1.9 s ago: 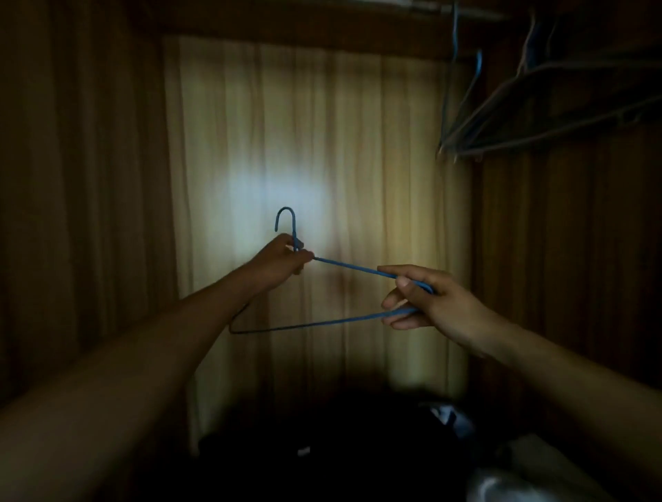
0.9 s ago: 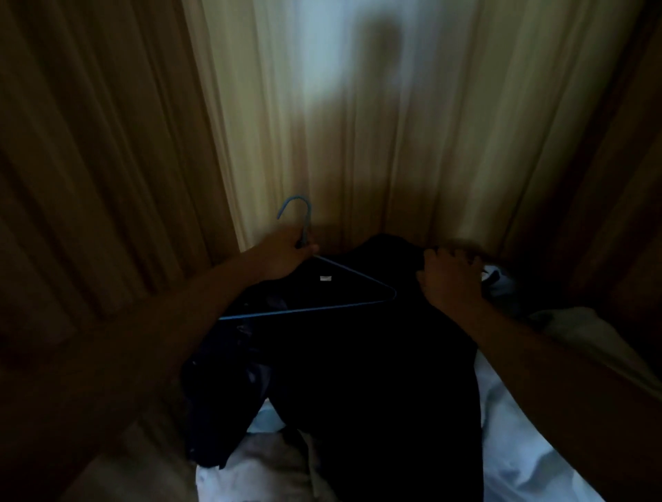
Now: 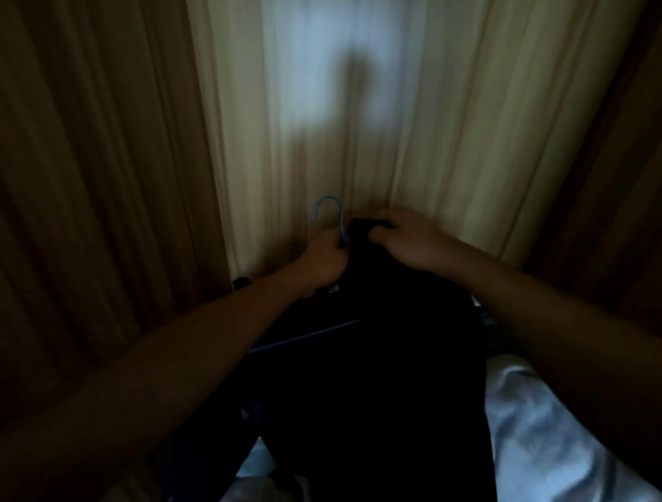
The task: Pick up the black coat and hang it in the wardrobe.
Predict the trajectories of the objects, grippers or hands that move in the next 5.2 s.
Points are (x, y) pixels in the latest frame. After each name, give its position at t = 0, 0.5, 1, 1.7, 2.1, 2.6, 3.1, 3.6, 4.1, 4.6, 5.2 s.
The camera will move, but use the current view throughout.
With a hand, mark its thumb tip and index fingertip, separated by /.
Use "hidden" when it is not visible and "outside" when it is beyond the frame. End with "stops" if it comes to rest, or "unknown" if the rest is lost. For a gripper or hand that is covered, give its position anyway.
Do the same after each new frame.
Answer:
blue wire hanger: (343, 238) (358, 246) (375, 266) (392, 176) (391, 85) outside outside outside outside outside outside
black coat with gold buttons: (372, 383) (365, 392) (371, 412) (379, 366) (378, 269) (243, 36) outside outside outside outside outside
left hand: (351, 247)/(358, 256) (348, 237)/(345, 232) (237, 321)/(235, 322) (340, 243)/(333, 213) (316, 136)/(307, 110) outside outside outside outside outside outside
right hand: (368, 234)/(368, 239) (352, 266)/(362, 248) (375, 269)/(382, 271) (390, 183)/(389, 186) (375, 111)/(393, 111) outside outside outside outside outside outside

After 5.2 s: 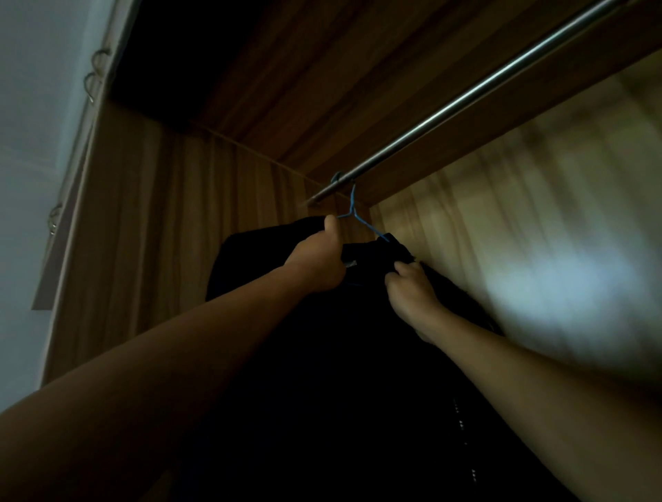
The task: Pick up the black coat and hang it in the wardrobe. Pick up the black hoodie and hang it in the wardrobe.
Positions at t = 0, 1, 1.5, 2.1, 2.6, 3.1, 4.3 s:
black coat with gold buttons: (346, 383) (339, 363) (346, 406) (346, 474) (346, 474) (346, 474) hidden
left hand: (339, 259)/(332, 229) (362, 386)/(354, 352) (378, 464)/(372, 433) outside unknown
right hand: (389, 278)/(384, 279) (382, 383)/(381, 367) (407, 463)/(408, 441) outside unknown

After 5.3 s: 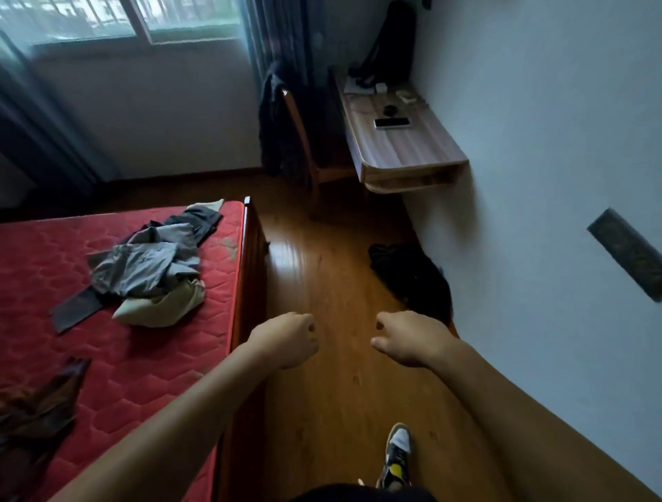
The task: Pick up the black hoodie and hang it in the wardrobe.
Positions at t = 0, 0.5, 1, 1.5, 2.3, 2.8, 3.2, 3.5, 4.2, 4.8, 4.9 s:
black hoodie with printed lining: (275, 119) (275, 119) (275, 119) (275, 119) (275, 119) (275, 119) (283, 114) (263, 104) (185, 113) (171, 217) (181, 232)
left hand: (315, 338)/(312, 330) (300, 225)/(292, 228) (256, 161)/(252, 165) (255, 113)/(253, 117) (272, 74)/(270, 64) (271, 84)/(277, 69) (261, 68)/(263, 64) (241, 42)/(243, 37) outside (113, 112)/(81, 95) (121, 133)/(84, 119)
right hand: (369, 336)/(376, 325) (335, 216)/(341, 213) (281, 155)/(286, 156) (277, 110)/(282, 113) (285, 77)/(289, 72) (278, 95)/(285, 87) (275, 71)/(276, 69) (260, 40)/(258, 35) (167, 12)/(167, 5) (106, 96)/(99, 90) (107, 111)/(100, 102)

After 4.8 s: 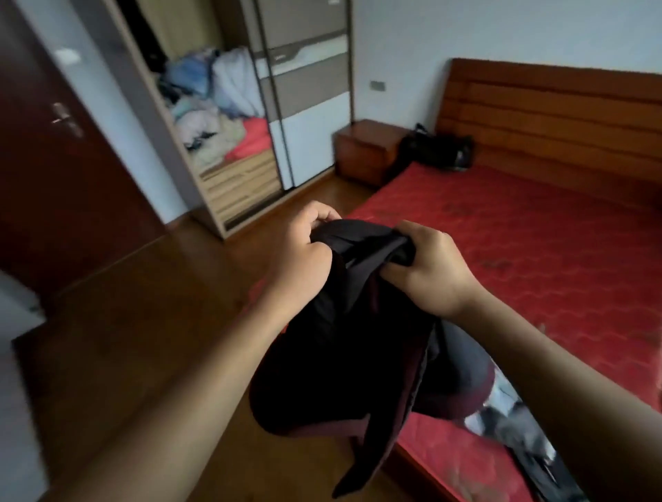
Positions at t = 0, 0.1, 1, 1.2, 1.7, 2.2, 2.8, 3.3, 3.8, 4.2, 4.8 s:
black hoodie with printed lining: (357, 342) (315, 333) (151, 278) (125, 260) (107, 198) (142, 165) (185, 147) (212, 127) (225, 115) (233, 107) (235, 88)
left hand: (315, 256)/(342, 230) (260, 249)/(281, 222) (53, 197)/(61, 182) (37, 181)/(44, 167) (55, 129)/(61, 117) (97, 104)/(106, 95) (159, 84)/(165, 77) (185, 56)/(187, 45) (200, 60)/(205, 52) (206, 68)/(212, 62) (207, 77)/(213, 74)
right hand: (382, 265)/(391, 260) (320, 252)/(326, 245) (110, 213)/(108, 207) (87, 196)/(76, 184) (77, 145)/(78, 141) (111, 112)/(120, 114) (158, 96)/(168, 94) (216, 106)/(221, 112) (226, 70)/(239, 82) (222, 58)/(237, 60) (228, 33)/(224, 27)

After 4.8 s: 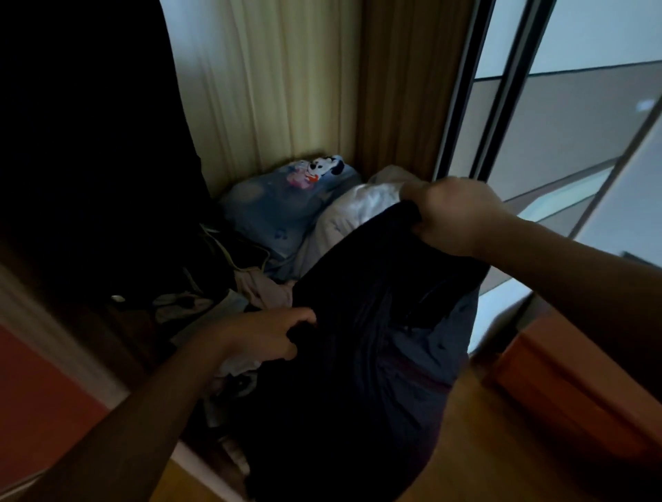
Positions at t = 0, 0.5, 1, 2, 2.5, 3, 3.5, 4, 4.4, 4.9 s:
black hoodie with printed lining: (367, 347) (425, 308) (410, 311) (376, 320) (464, 339) (454, 336) (396, 332) (372, 335) (426, 306) (431, 305)
left hand: (292, 352)/(315, 339) (361, 286)/(367, 271) (333, 224)/(336, 213) (300, 246)/(294, 238) (385, 257)/(389, 254) (372, 280)/(385, 296) (348, 205)/(363, 205) (341, 200)/(348, 205) (333, 221)/(350, 187) (341, 214)/(358, 188)
right hand: (410, 223)/(401, 198) (467, 179)/(472, 169) (474, 232)/(485, 212) (421, 177)/(432, 166) (433, 194)/(424, 179) (474, 197)/(477, 182) (452, 281)/(421, 238) (351, 251)/(347, 232) (394, 199)/(394, 184) (441, 198)/(440, 183)

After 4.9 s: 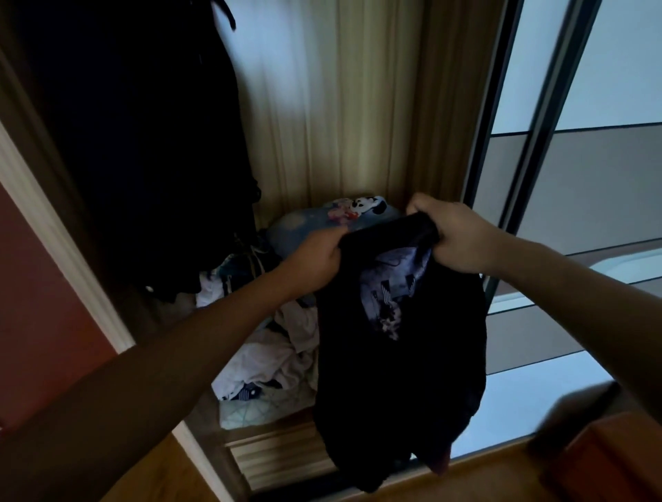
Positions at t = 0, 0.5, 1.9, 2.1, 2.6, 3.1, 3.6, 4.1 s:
black hoodie with printed lining: (398, 347) (338, 352) (340, 314) (349, 302) (341, 311) (330, 318) (338, 317) (305, 312)
left hand: (328, 247)/(350, 227) (356, 247)/(333, 219) (255, 232)/(275, 186) (242, 211)/(263, 170) (243, 190)/(272, 167) (219, 214)/(251, 184) (190, 200)/(210, 194) (159, 179)/(177, 179)
right hand: (420, 244)/(413, 230) (398, 274)/(397, 228) (437, 198)/(422, 165) (447, 217)/(412, 186) (424, 257)/(417, 245) (421, 217)/(403, 201) (426, 218)/(401, 194) (383, 245)/(376, 229)

